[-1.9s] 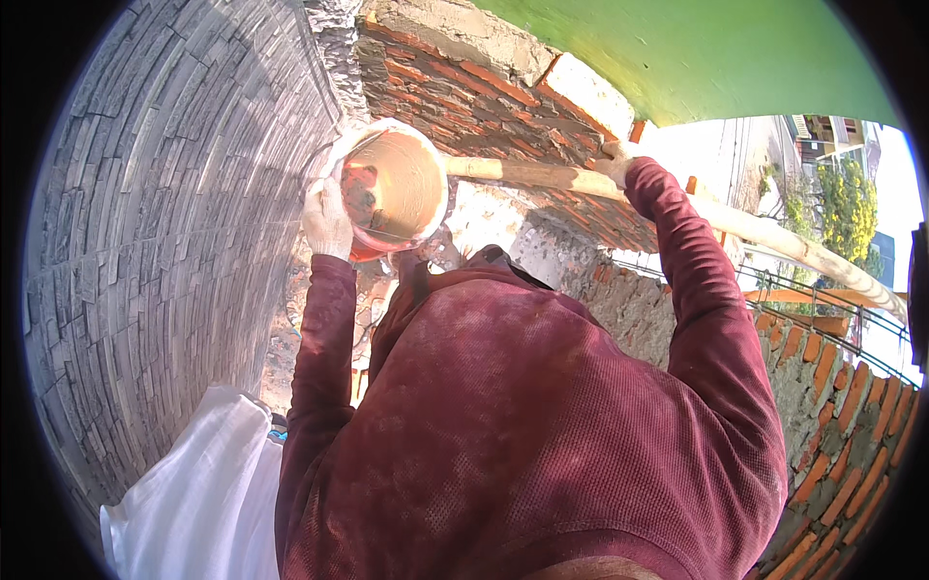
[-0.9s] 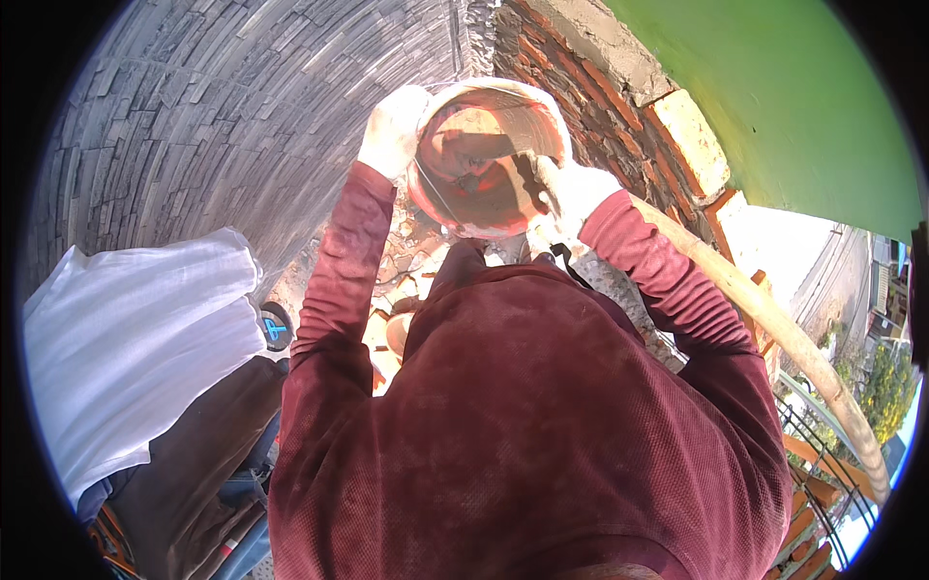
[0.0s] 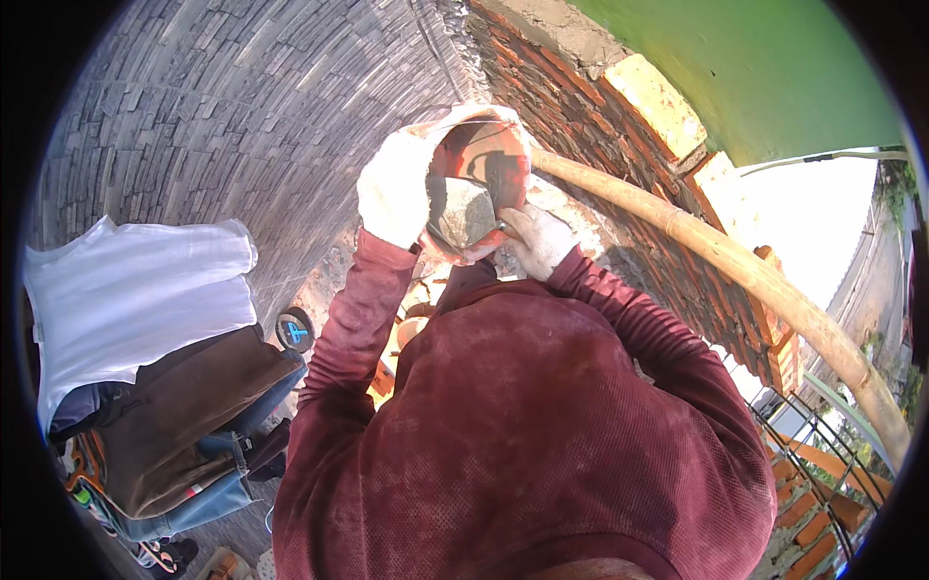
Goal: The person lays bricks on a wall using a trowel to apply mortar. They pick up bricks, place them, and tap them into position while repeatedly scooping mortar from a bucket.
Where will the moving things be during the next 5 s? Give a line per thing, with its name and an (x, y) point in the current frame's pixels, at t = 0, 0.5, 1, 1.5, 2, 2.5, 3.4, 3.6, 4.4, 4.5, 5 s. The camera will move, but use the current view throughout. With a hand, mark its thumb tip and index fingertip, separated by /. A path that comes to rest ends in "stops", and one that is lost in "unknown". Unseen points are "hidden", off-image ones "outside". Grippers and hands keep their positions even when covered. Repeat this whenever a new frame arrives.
mortar-stained orange bucket: (473, 177) (441, 153) (391, 180) (358, 219) (355, 267) (371, 243) (431, 330) (446, 369) (426, 450) (421, 449) (417, 441)
steel trowel with wooden handle: (467, 215) (482, 172) (573, 235) (649, 272) (654, 265) (685, 297) (636, 305) (626, 306) (487, 283) (480, 277) (492, 307)
left hand: (422, 155)/(425, 145) (373, 147)/(379, 146) (329, 168)/(336, 168) (279, 234)/(297, 229) (279, 295)/(300, 287) (290, 268)/(309, 263) (415, 365)/(422, 363) (458, 399)/(463, 397) (460, 451)/(457, 452) (456, 446)/(453, 447) (436, 444)/(443, 438)
right hand: (515, 238)/(504, 215) (517, 215)/(516, 184) (592, 276)/(595, 263) (651, 314)/(658, 300) (651, 280)/(659, 266) (672, 310)/(678, 301) (653, 343)/(656, 345) (646, 336)/(653, 335) (516, 290)/(518, 285) (509, 286)/(510, 280) (511, 327)/(514, 312)

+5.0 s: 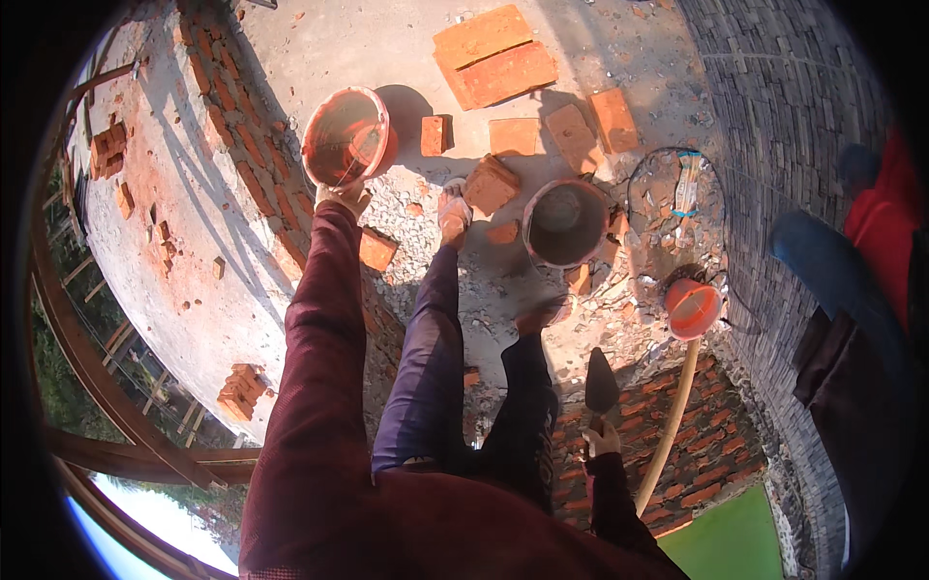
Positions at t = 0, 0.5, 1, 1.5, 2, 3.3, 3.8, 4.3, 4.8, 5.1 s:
steel trowel with wooden handle: (599, 389) (584, 377) (591, 382) (698, 408) (714, 547) (607, 556) (634, 550) (663, 544) (718, 531) (718, 510)
red clay brick: (508, 74) (498, 69) (509, 62) (635, 484) outside (714, 509) (714, 508) (715, 509) (716, 506) (715, 501)
left hand: (337, 170)/(344, 170) (473, 82)/(475, 89) (492, 79)/(482, 86) (594, 410)/(595, 376) outside/(728, 564) (718, 487)/(703, 505) (715, 481)/(700, 500) (711, 479)/(699, 499) (708, 479)/(705, 488) (705, 478)/(702, 481)
right hand: (587, 427)/(591, 418) (559, 429)/(565, 420) (565, 432)/(566, 429) (635, 452)/(633, 422) (684, 561)/(704, 536) (617, 550)/(608, 544) (646, 548)/(635, 542) (660, 549)/(653, 548) (696, 537)/(697, 542) (698, 521)/(698, 522)

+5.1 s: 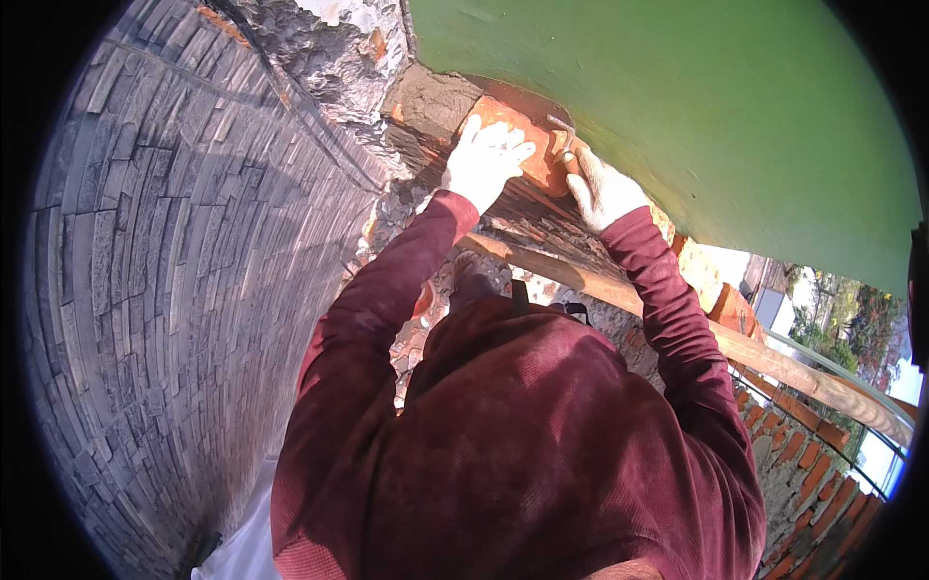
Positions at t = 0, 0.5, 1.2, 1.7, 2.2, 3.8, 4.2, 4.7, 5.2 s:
steel trowel with wooden handle: (531, 107) (538, 78) (542, 121) (572, 79) (538, 104) (561, 70) (514, 99) (585, 221) (457, 192)
left hand: (510, 169)/(521, 146) (508, 166)/(520, 145) (506, 162)/(523, 143) (503, 158)/(520, 141) (508, 156)/(525, 141) (497, 145)/(504, 131) (494, 142)/(500, 134) (457, 106)/(462, 84) (362, 226)/(359, 208)
right hand: (579, 177)/(590, 145) (587, 164)/(594, 131) (584, 184)/(588, 157) (587, 178)/(587, 144) (584, 163)/(584, 137) (570, 165)/(572, 142) (557, 156)/(556, 137) (602, 291)/(600, 260) (486, 242)/(490, 234)

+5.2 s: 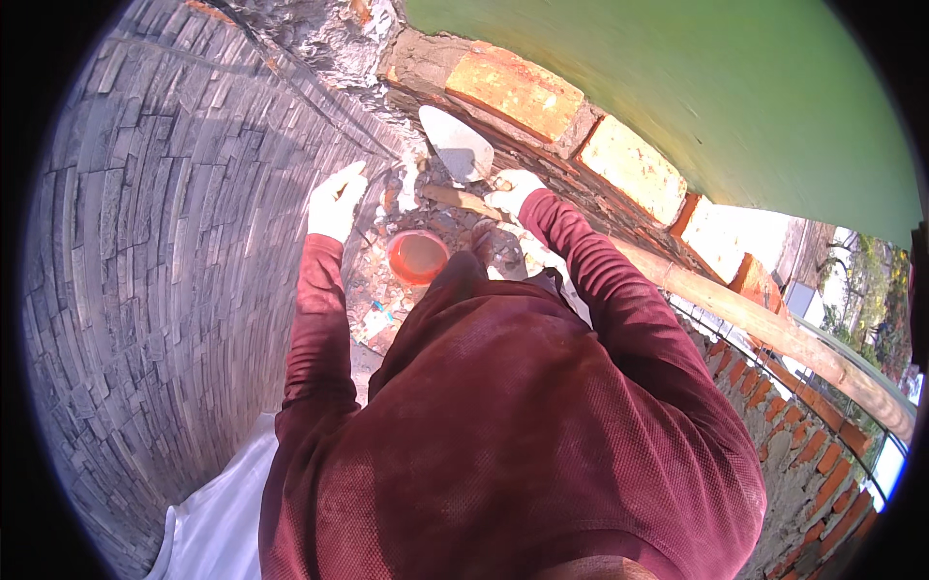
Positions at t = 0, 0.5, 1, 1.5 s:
steel trowel with wooden handle: (460, 149) (512, 162) (534, 176) (394, 48)
left hand: (360, 181)/(359, 165) (361, 212)/(361, 196) (408, 213)/(413, 207) (377, 250)/(380, 245)
right hand: (490, 199)/(496, 192) (547, 213)/(547, 204) (577, 231)/(581, 207) (447, 81)/(426, 106)

